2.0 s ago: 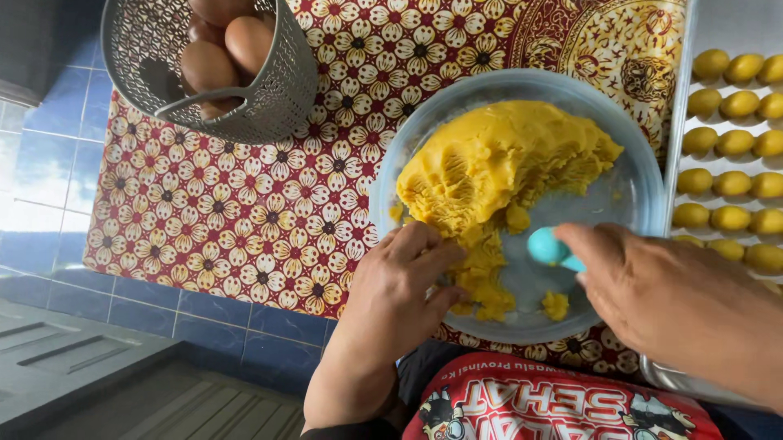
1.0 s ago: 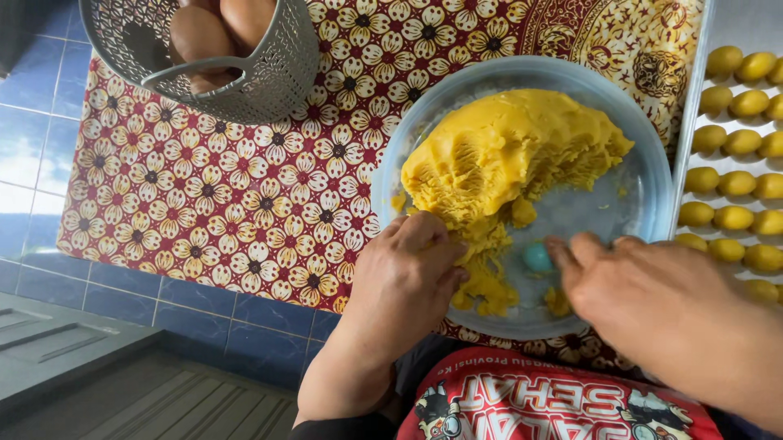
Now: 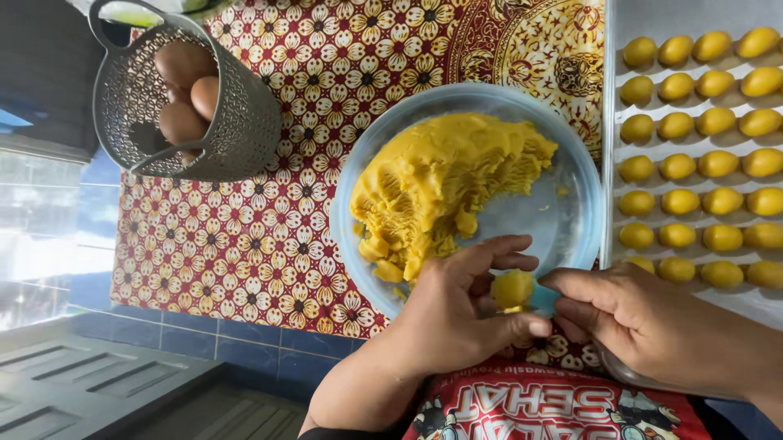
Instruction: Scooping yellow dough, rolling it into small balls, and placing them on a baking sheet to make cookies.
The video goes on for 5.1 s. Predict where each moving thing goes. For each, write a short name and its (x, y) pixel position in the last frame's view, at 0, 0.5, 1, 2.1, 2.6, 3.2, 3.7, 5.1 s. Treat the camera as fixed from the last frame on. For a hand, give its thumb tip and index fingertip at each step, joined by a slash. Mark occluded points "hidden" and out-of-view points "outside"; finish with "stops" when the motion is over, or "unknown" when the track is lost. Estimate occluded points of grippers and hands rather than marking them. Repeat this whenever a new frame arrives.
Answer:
small yellow dough ball: (513, 290) (516, 299) (528, 295) (523, 274) (510, 281) (520, 275) (526, 274) (509, 286)
left hand: (544, 330)/(528, 241) (568, 353)/(570, 244) (530, 311)/(535, 279) (547, 319)/(526, 232) (522, 285)/(525, 258) (527, 294)/(520, 257) (484, 251)/(490, 249) (516, 317)/(517, 253)
right hand: (563, 314)/(563, 332) (561, 318)/(579, 344) (566, 312)/(569, 338) (562, 297)/(565, 330) (548, 302)/(553, 332) (556, 297)/(545, 324) (570, 300)/(577, 337) (550, 305)/(557, 336)

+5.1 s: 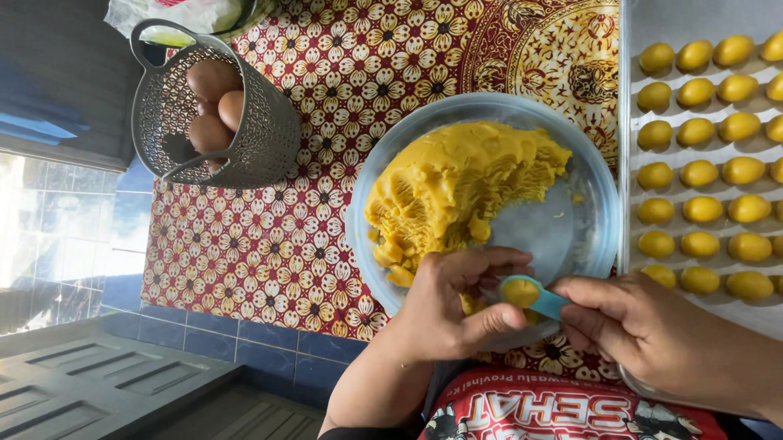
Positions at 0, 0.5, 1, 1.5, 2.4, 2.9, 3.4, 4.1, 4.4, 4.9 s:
teal measuring spoon: (552, 304) (550, 313) (547, 289) (546, 259) (536, 262) stops
small yellow dough ball: (520, 292) (509, 296) (468, 291) (422, 287) hidden hidden (777, 429) hidden hidden hidden
left hand: (521, 321)/(525, 258) (539, 304)/(535, 283) (527, 280)/(525, 242) (398, 249)/(440, 280) (477, 431)/(459, 304) (665, 243)/(704, 319) (601, 296)/outside (646, 292)/outside outside/(738, 337) (662, 292)/outside
right hand: (561, 312)/(569, 344) (557, 330)/(530, 321) (566, 314)/(539, 291) (544, 304)/(552, 225) outside/(456, 360) outside/(528, 365) outside/(762, 312) outside/(763, 394) outside/(750, 393) outside/(775, 388)

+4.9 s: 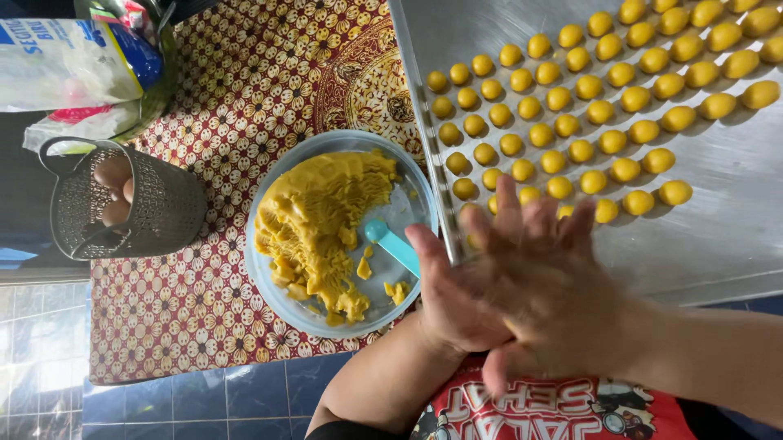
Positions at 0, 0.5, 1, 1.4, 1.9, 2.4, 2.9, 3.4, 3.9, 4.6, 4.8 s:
small yellow dough ball: hidden (514, 277) (501, 277) (492, 278) hidden hidden hidden (470, 268) (474, 267) (480, 266) (463, 276)
left hand: (412, 230)/(525, 177) (415, 232)/(503, 174) (423, 274)/(464, 192) (421, 216)/(527, 166) (412, 218)/(550, 185) (401, 338)/(388, 255) (393, 218)/(479, 155) (406, 239)/(461, 174) (398, 248)/(482, 150) (401, 243)/(472, 166) (411, 294)/(426, 209)
right hand: (486, 392)/(439, 265) (483, 333)/(459, 183) (465, 361)/(426, 234) (458, 308)/(433, 178) (436, 382)/(385, 239) (437, 382)/(393, 249) (424, 392)/(382, 277) (460, 296)/(420, 180) (417, 351)/(371, 214) (458, 311)/(429, 179) (478, 296)/(428, 159)

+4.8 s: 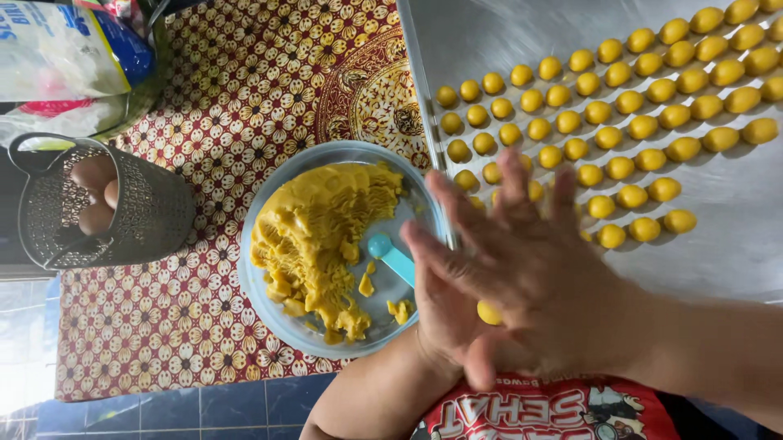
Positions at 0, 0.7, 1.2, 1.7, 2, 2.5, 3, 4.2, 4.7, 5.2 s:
teal measuring spoon: (399, 263) (399, 263) (399, 263) (399, 263) (399, 263) (399, 263) (399, 263) (399, 263) (366, 248) (357, 277)
small yellow dough ball: (491, 312) (553, 291) (681, 251) outside (782, 124) (782, 124) outside hidden hidden hidden
left hand: (431, 325)/(448, 236) (492, 211)/(566, 190) (645, 207)/(669, 181) (764, 184)/outside (752, 143)/outside (766, 141)/outside (773, 142)/outside (318, 294)/(290, 255) (313, 339)/(261, 305) (312, 328)/(269, 301)
right hand: (516, 338)/(464, 192) (548, 315)/(535, 268) (671, 271)/(666, 243) outside (766, 139)/outside (761, 144)/(775, 110) outside (607, 165)/(589, 179) (417, 267)/(403, 266) (413, 293)/(373, 271)

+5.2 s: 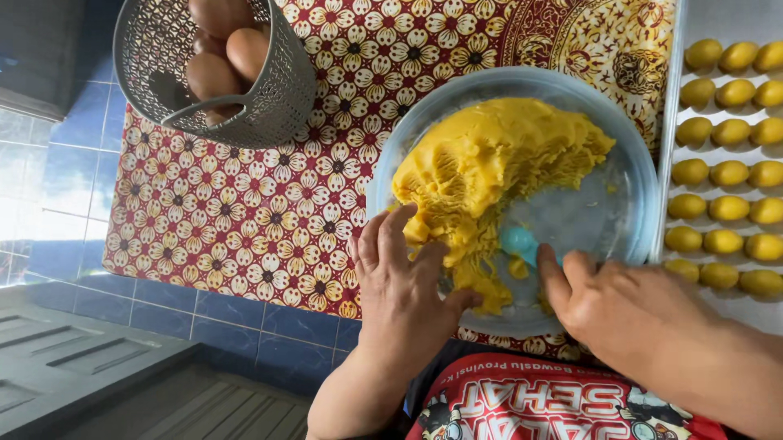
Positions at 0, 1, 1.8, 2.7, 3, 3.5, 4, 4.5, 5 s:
teal measuring spoon: (533, 252) (593, 288) (581, 279) (568, 266) (568, 287) (588, 279) (604, 286) (590, 287) (610, 291)
small yellow dough portion: hidden (545, 289) (525, 278) (528, 259) (544, 274) (576, 263) (607, 275) (581, 271) (604, 271)
left hand: (480, 300)/(442, 254) (522, 317)/(501, 266) (515, 290)/(500, 262) (523, 284)/(514, 226) (536, 269)/(551, 275) (604, 288)/(564, 201) (609, 288)/(592, 208) (587, 276)/(571, 232) (602, 272)/(590, 246)
right hand: (601, 293)/(548, 249) (650, 314)/(646, 317) (610, 284)/(620, 308) (591, 285)/(555, 284) (592, 309)/(557, 295) (605, 301)/(581, 309) (623, 313)/(589, 303) (610, 312)/(580, 299) (624, 308)/(585, 304)

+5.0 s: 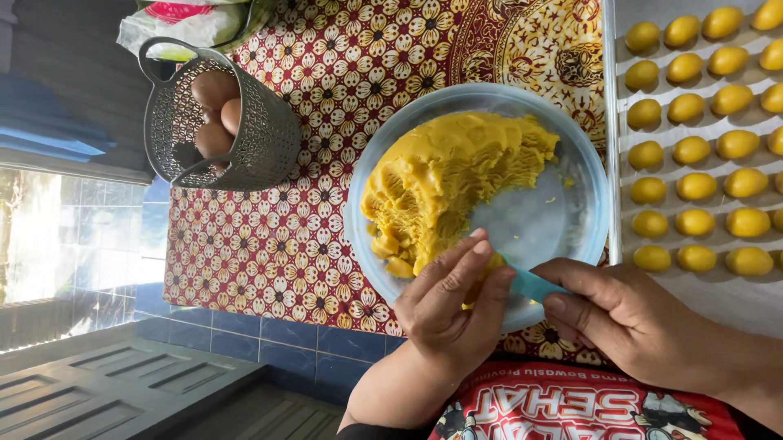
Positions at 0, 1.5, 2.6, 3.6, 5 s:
teal measuring spoon: (532, 286) (530, 287) (532, 293) (538, 248) (535, 265)
small yellow dough portion: (489, 269) (490, 272) (490, 286) (425, 285) hidden
left hand: (507, 269)/(483, 247) (467, 267)/(466, 264) (513, 305)/(502, 260) (450, 265)/(454, 244) (404, 239)/(438, 294)
right hand: (549, 301)/(520, 300) (548, 300)/(538, 321) (556, 305)/(534, 311) (577, 284)/(555, 255) (545, 332)/(536, 270)

